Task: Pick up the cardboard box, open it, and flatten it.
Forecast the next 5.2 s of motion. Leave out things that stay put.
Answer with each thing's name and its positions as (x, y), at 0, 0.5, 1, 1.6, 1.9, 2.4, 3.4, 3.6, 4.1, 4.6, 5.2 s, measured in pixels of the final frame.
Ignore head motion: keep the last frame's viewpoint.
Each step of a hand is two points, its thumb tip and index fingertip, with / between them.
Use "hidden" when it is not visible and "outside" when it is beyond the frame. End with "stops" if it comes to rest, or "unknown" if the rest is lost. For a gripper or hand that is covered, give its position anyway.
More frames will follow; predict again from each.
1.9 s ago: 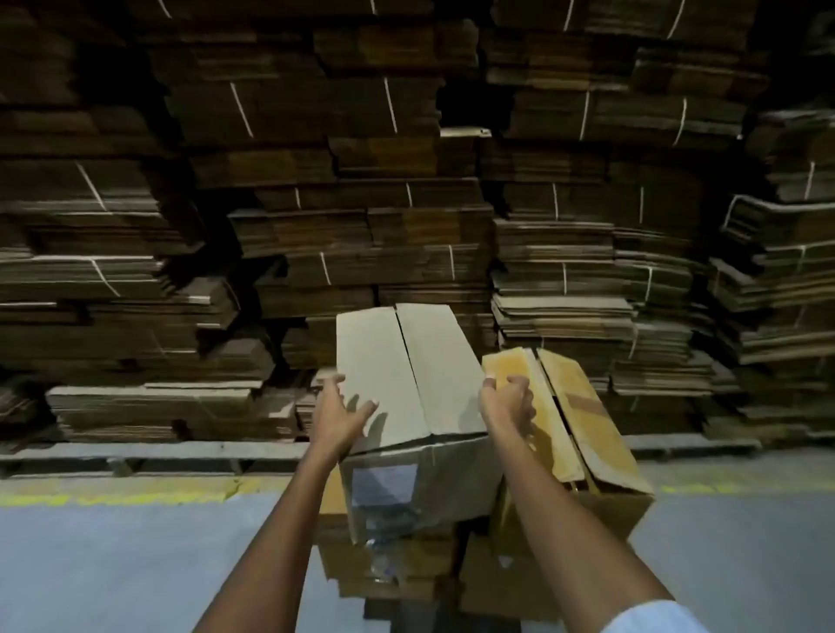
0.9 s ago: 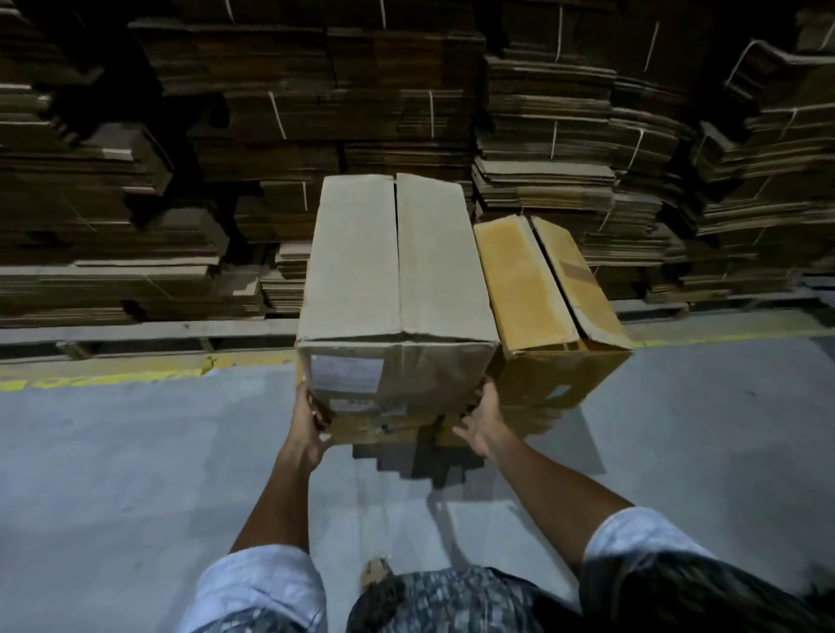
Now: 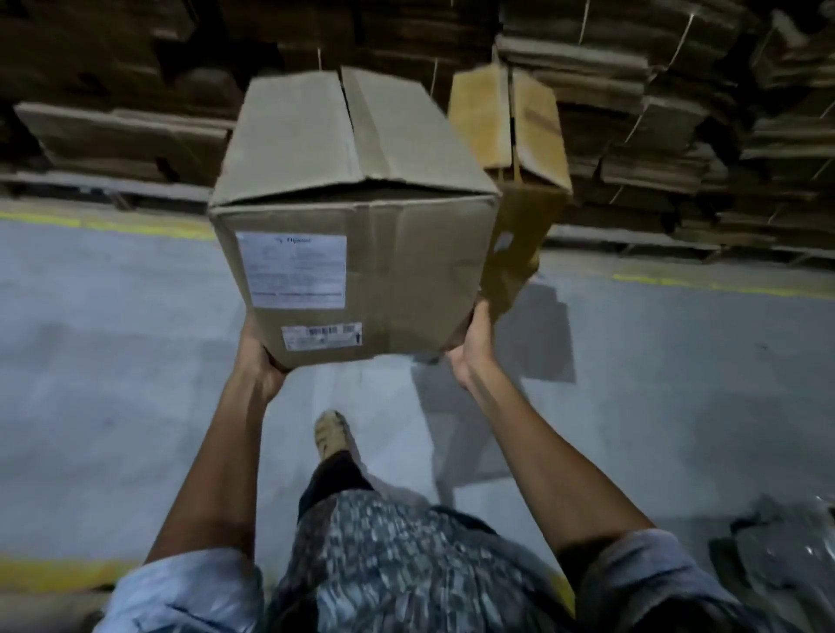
pale cardboard box with white labels: (356, 222) (361, 390) (361, 446) (363, 460) (363, 429) (356, 453) (382, 464) (370, 462) (387, 462) (386, 462) (394, 467)
left hand: (268, 296)/(301, 289) (286, 431)/(308, 426) (316, 483)/(335, 479) (315, 479)/(329, 476) (316, 457)/(332, 457) (306, 468)/(299, 468) (359, 484)/(352, 479) (343, 472)/(333, 469) (360, 465)/(337, 450) (378, 469)/(342, 456) (381, 474)/(348, 452)
right hand: (474, 290)/(450, 290) (439, 423)/(421, 421) (423, 457)/(416, 460) (415, 458)/(414, 465) (413, 425)/(416, 425) (398, 431)/(405, 418) (415, 447)/(429, 440) (402, 441)/(414, 419) (407, 446)/(426, 417) (384, 467)/(415, 428) (411, 461)/(412, 428)

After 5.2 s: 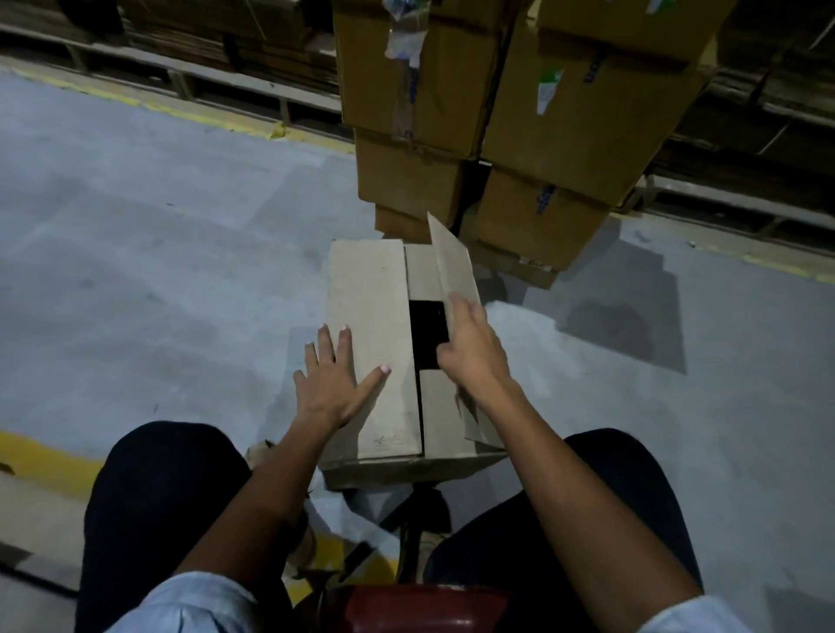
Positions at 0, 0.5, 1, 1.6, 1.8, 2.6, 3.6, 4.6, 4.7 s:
pale cardboard box with white labels: (408, 359) (435, 361) (409, 361) (387, 357) (379, 354) (385, 350) (392, 345) (393, 337) (390, 330)
left hand: (384, 366)/(341, 328) (378, 357)/(326, 329) (385, 371)/(338, 327) (318, 355)/(314, 357) (341, 385)/(316, 361) (341, 394)/(330, 397) (341, 368)/(286, 354) (329, 359)/(308, 351) (328, 360)/(306, 348)
right hand: (438, 349)/(451, 296) (488, 364)/(510, 339) (414, 387)/(447, 362) (432, 365)/(463, 346) (450, 355)/(459, 348) (462, 380)/(491, 376) (429, 429)/(422, 423) (300, 302)/(294, 259) (297, 299)/(288, 257)

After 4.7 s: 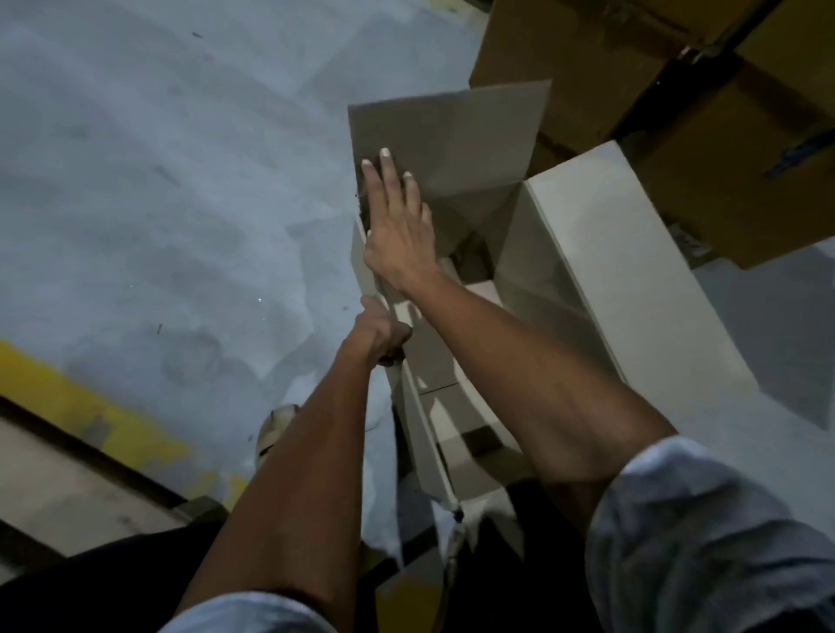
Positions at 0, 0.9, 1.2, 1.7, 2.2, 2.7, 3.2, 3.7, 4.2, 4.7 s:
pale cardboard box with white labels: (502, 313) (495, 345) (506, 346) (599, 291) (676, 267) (705, 281) (677, 280) (607, 289) (591, 306) (589, 278)
left hand: (400, 332)/(370, 304) (430, 359)/(362, 344) (422, 377)/(425, 382) (457, 321)/(471, 314) (508, 344)/(527, 316) (551, 356)/(566, 325) (513, 282)/(504, 260) (469, 250)/(458, 228) (446, 141)/(460, 183) (508, 200)/(427, 235)
right hand: (375, 236)/(375, 164) (588, 302)/(667, 264) (568, 330)/(605, 275) (476, 359)/(477, 303) (487, 383)/(496, 325) (499, 320)/(510, 275) (574, 250)/(577, 220) (832, 191)/(824, 213) (679, 237)/(670, 217) (726, 226)/(714, 217)

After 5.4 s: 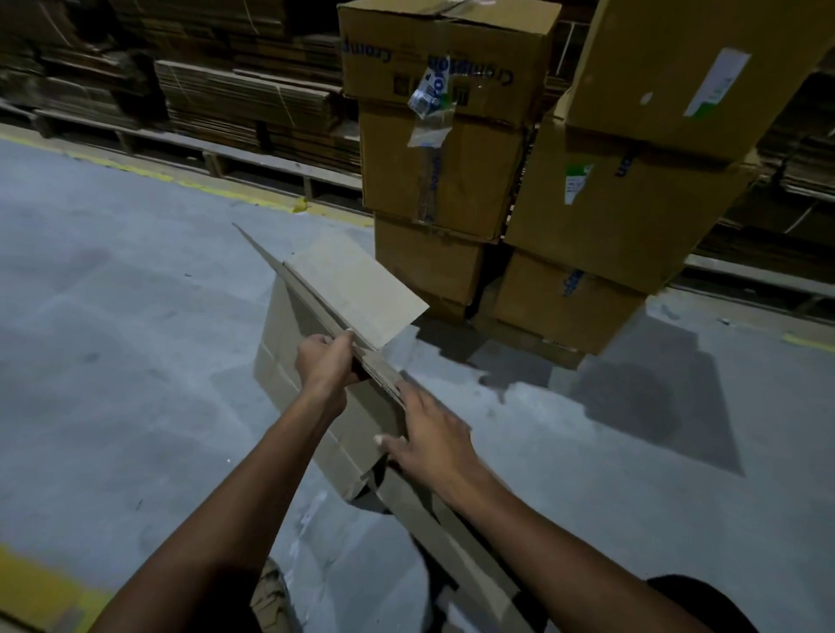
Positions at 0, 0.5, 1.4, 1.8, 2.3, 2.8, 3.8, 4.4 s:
pale cardboard box with white labels: (372, 405) (388, 415) (377, 404) (372, 405) (430, 413) (773, 568) outside (685, 600)
left hand: (349, 333)/(346, 346) (384, 361)/(412, 304) (391, 351)/(373, 344) (391, 353)/(376, 351) (441, 369)/(440, 364) (766, 459)/(759, 446) (671, 559)/(672, 520) (584, 521)/(573, 501)
right hand: (378, 437)/(396, 377) (426, 372)/(421, 371) (444, 512)/(425, 396) (458, 404)/(465, 329) (483, 372)/(485, 359) outside (690, 619)/(676, 615) (561, 602)/(562, 566)

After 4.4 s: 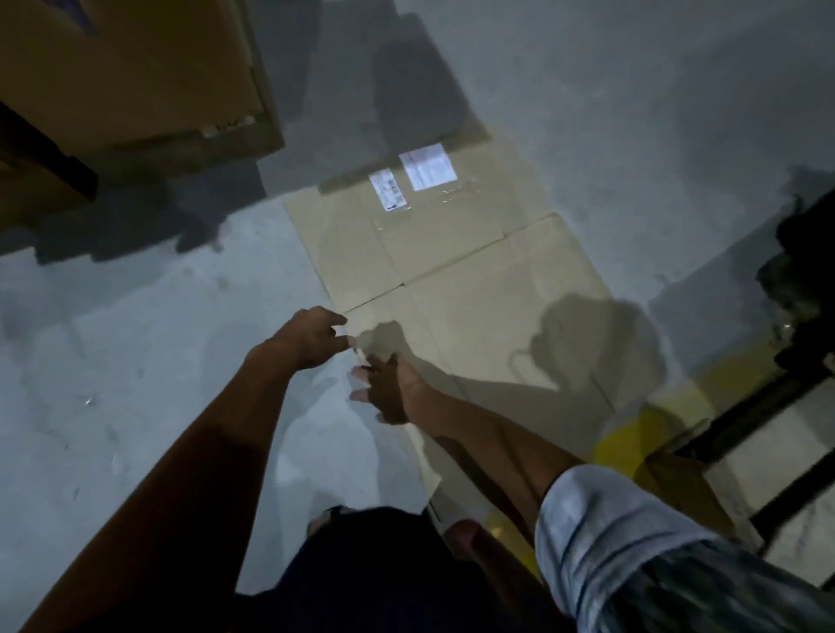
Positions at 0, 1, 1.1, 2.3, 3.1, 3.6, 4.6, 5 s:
pale cardboard box with white labels: (476, 326) (504, 300) (506, 299) (528, 374) stops
left hand: (354, 340)/(340, 323) (307, 346)/(297, 328) (314, 344)/(303, 326) unknown
right hand: (397, 406)/(385, 371) (434, 359)/(393, 352) (416, 359)/(385, 349) unknown

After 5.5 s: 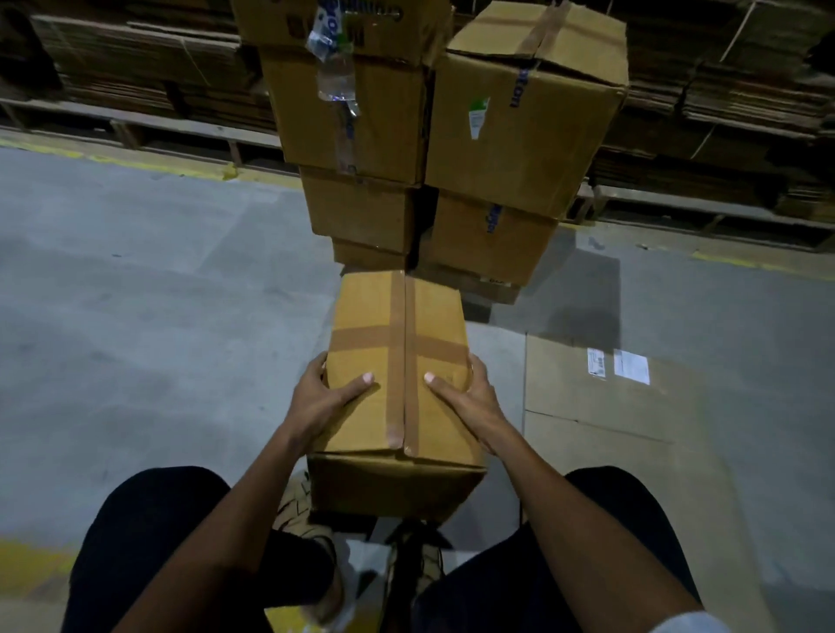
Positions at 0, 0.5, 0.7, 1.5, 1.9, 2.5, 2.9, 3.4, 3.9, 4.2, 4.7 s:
yellow-brown taped cardboard box: (398, 392) (400, 395) (402, 393) (398, 392) (374, 385) (378, 390) (389, 390) (409, 390) (408, 400) (412, 405) (415, 402)
left hand: (372, 378)/(342, 349) (395, 380)/(340, 352) (409, 387)/(349, 351) (382, 400)/(357, 346) (265, 381)/(245, 417) (353, 380)/(332, 342) (323, 408)/(331, 377) (321, 395)/(332, 392) (349, 424)/(341, 381) (363, 437)/(337, 390) (348, 409)/(318, 376)
right hand: (427, 376)/(463, 349) (400, 385)/(460, 356) (401, 377)/(455, 356) (409, 370)/(454, 347) (392, 404)/(434, 351) (429, 360)/(455, 324) (457, 365)/(451, 329) (501, 405)/(499, 368) (458, 426)/(456, 371) (432, 492)/(423, 418) (416, 501)/(394, 448)

